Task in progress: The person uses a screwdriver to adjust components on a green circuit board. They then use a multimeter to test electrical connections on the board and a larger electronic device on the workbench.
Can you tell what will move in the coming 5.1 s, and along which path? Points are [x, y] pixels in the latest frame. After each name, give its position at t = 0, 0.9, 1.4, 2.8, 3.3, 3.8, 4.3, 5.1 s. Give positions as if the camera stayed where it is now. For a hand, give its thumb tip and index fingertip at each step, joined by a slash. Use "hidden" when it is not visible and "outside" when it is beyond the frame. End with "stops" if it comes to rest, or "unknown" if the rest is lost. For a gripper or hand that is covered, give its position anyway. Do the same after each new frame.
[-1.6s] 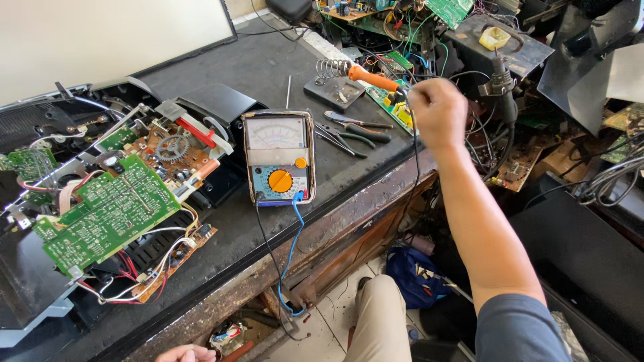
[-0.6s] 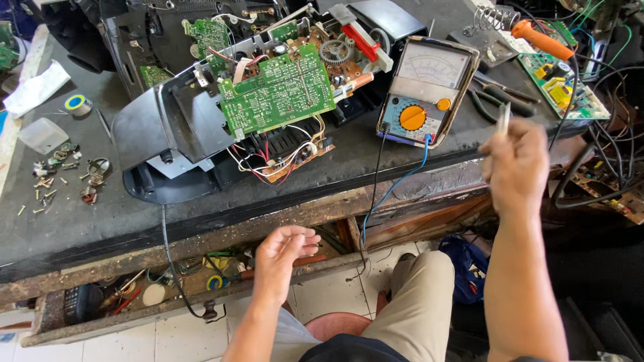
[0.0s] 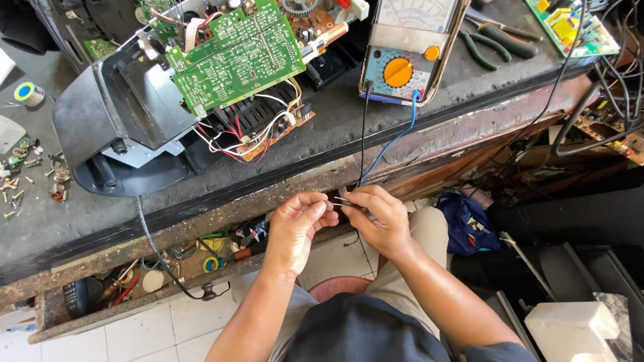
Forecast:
metal tweezers: [343, 202] [332, 210] [344, 201] hidden [457, 75] stops
tiny electronic component: [331, 202] [331, 207] [333, 194] hidden hidden [297, 225] [318, 211] [319, 219]
left hand: [323, 205]/[325, 198] [331, 206]/[332, 199] [330, 202]/[327, 195] [92, 209]/[95, 209] [96, 188]/[97, 188] [290, 230]/[296, 227] [315, 215]/[316, 216] [318, 217]/[320, 223]
right hand: [344, 207]/[344, 195] [335, 206]/[334, 207] [340, 206]/[344, 196] unknown

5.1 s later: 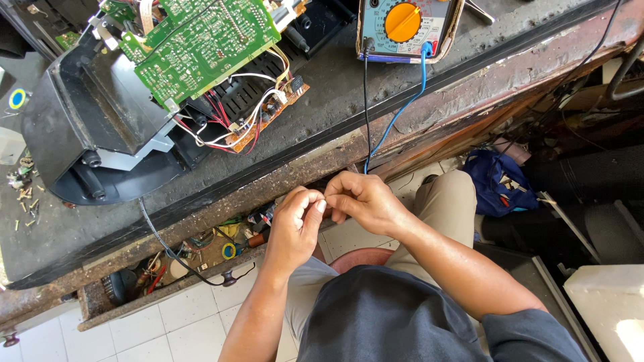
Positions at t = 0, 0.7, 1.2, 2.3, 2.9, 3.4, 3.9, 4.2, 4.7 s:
tiny electronic component: [325, 200] [314, 186] [307, 172] stops
left hand: [323, 200]/[325, 205] [306, 185]/[314, 189] [302, 172]/[310, 174] stops
right hand: [327, 199]/[326, 202] [318, 190]/[319, 189] [311, 176]/[313, 173] [312, 174]/[313, 170] [313, 174]/[313, 169] [312, 177]/[314, 170] stops

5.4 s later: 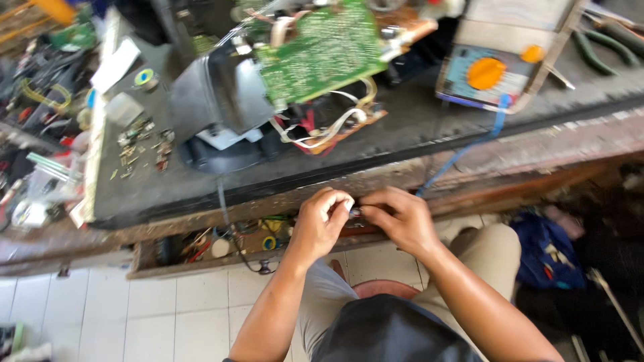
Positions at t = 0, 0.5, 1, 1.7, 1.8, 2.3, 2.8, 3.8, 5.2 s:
tiny electronic component: [354, 203] hidden hidden hidden hidden hidden hidden hidden [391, 212]
red test probe with blue lead: hidden hidden hidden hidden hidden [385, 294] [390, 283] [401, 260] [448, 248]
left hand: [345, 202]/[350, 202] [166, 156]/[167, 155] [177, 167]/[173, 158] [399, 237]/[401, 239] [401, 236]/[404, 239] [384, 253]/[380, 259] [345, 229]/[345, 234] [401, 230]/[401, 233] [385, 210]/[383, 204]
right hand: [363, 206]/[364, 200] [460, 203]/[465, 202] [426, 213]/[429, 205] [410, 246]/[419, 243] [412, 251]/[423, 255] [565, 202]/[565, 201] [507, 206]/[515, 227] [375, 279]/[374, 272] [408, 237]/[411, 224]

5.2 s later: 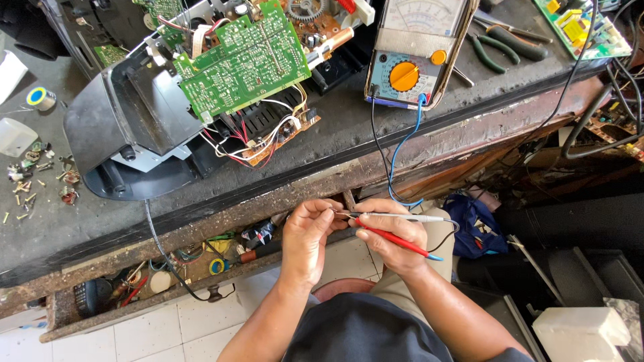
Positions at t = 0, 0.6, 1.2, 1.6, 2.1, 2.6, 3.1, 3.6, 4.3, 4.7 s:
red test probe with blue lead: [392, 238] [390, 243] [393, 241] [393, 242] [434, 74] [374, 86] [494, 126] [485, 201] [413, 231] [394, 233]
grey test probe with black lead: [401, 216] [399, 219] [402, 217] [406, 218] [393, 118] [382, 29] [518, 34] [429, 196] [428, 204] [409, 210]
left hand: [331, 212]/[328, 206] [332, 215]/[336, 208] [334, 220]/[338, 214] [333, 223]/[337, 218] [328, 217]/[330, 213] [328, 220]/[330, 216] [325, 218]/[328, 211] [328, 215]/[329, 207] stops
right hand: [355, 234]/[357, 221] [350, 235]/[351, 222] [356, 239]/[355, 225] [357, 240]/[354, 228] [428, 79]/[416, 68] [404, 69]/[405, 77] [417, 122]/[434, 119] [430, 194]/[427, 178] [370, 228]/[373, 211] [356, 232]/[358, 217]

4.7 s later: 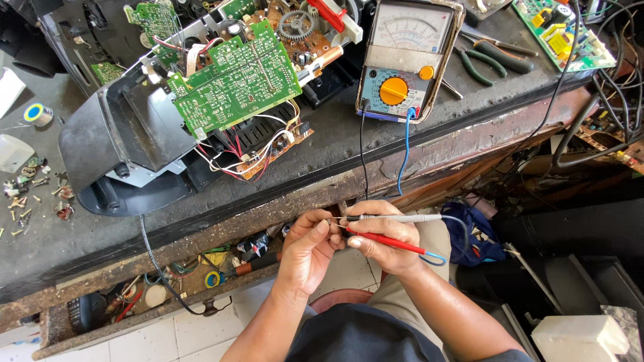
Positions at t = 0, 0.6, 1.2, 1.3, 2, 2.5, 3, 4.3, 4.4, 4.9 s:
red test probe with blue lead: [387, 241] [385, 242] [375, 239] [375, 238] [362, 248] [364, 243] [367, 237] stops
narrow brown circuit board: [276, 151] [276, 151] [276, 151] [276, 151] [276, 151] [276, 151] [311, 132] [308, 133] [307, 133] [315, 127]
left hand: [326, 224]/[328, 216] [326, 224]/[329, 217] [322, 225]/[323, 218] [322, 225]/[324, 218] [320, 228]/[322, 224] [302, 178]/[303, 165] [290, 147]/[291, 133] [298, 132]/[296, 130] stops
right hand: [349, 240]/[351, 225] [344, 240]/[345, 227] [344, 245]/[342, 228] [342, 244]/[342, 227] [384, 289]/[367, 311] [331, 189]/[331, 184] [319, 136]/[319, 130] [303, 131]/[302, 129] [304, 131]/[303, 129] [311, 133]/[308, 113]

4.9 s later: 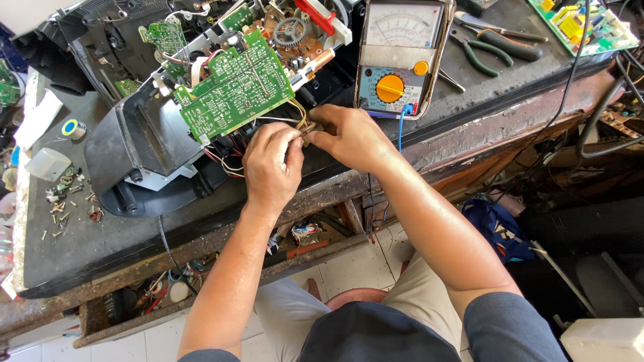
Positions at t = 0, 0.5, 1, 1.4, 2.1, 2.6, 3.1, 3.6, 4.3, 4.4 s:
left hand: [297, 136]/[298, 135] [299, 139]/[299, 139] [294, 137]/[295, 135] [296, 140]/[298, 139] [296, 140]/[300, 139] [297, 141]/[299, 139] [293, 139]/[296, 137] [293, 142]/[296, 138] [292, 149]/[290, 148] [291, 147]/[290, 148]
right hand: [311, 137]/[309, 117] [307, 141]/[304, 119] [310, 121]/[301, 118] [302, 120]/[299, 109] [309, 129]/[299, 114] [313, 140]/[295, 113] [308, 141]/[297, 113] [305, 145]/[298, 117] stops

